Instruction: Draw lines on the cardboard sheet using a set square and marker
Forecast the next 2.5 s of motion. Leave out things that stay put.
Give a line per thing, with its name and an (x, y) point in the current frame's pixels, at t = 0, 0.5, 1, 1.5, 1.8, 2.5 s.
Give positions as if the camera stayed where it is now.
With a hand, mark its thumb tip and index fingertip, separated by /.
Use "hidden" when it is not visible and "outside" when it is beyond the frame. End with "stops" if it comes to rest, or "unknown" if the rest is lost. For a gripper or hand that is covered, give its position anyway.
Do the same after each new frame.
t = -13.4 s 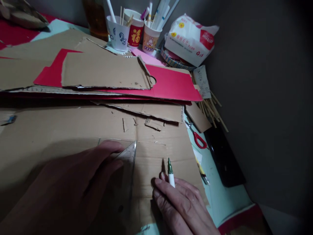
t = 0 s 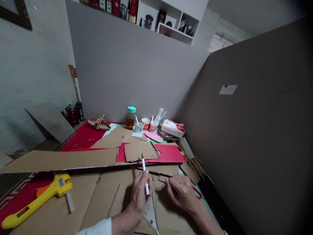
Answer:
right hand: (161, 186)/(165, 185) (159, 189)/(162, 185) (156, 193)/(159, 187) (151, 198)/(159, 200) (154, 188)/(160, 195) (200, 191)/(190, 198)

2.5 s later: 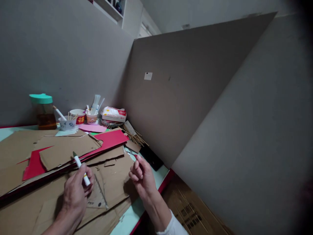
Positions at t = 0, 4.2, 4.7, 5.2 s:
white marker with green tip: (81, 169) hidden (137, 171) (137, 173)
small bunch of short wooden sticks: hidden (144, 164) (147, 164) (145, 178)
right hand: (137, 155)/(132, 164) (153, 168)/(149, 168) (155, 174)/(153, 174) (150, 184)/(149, 181)

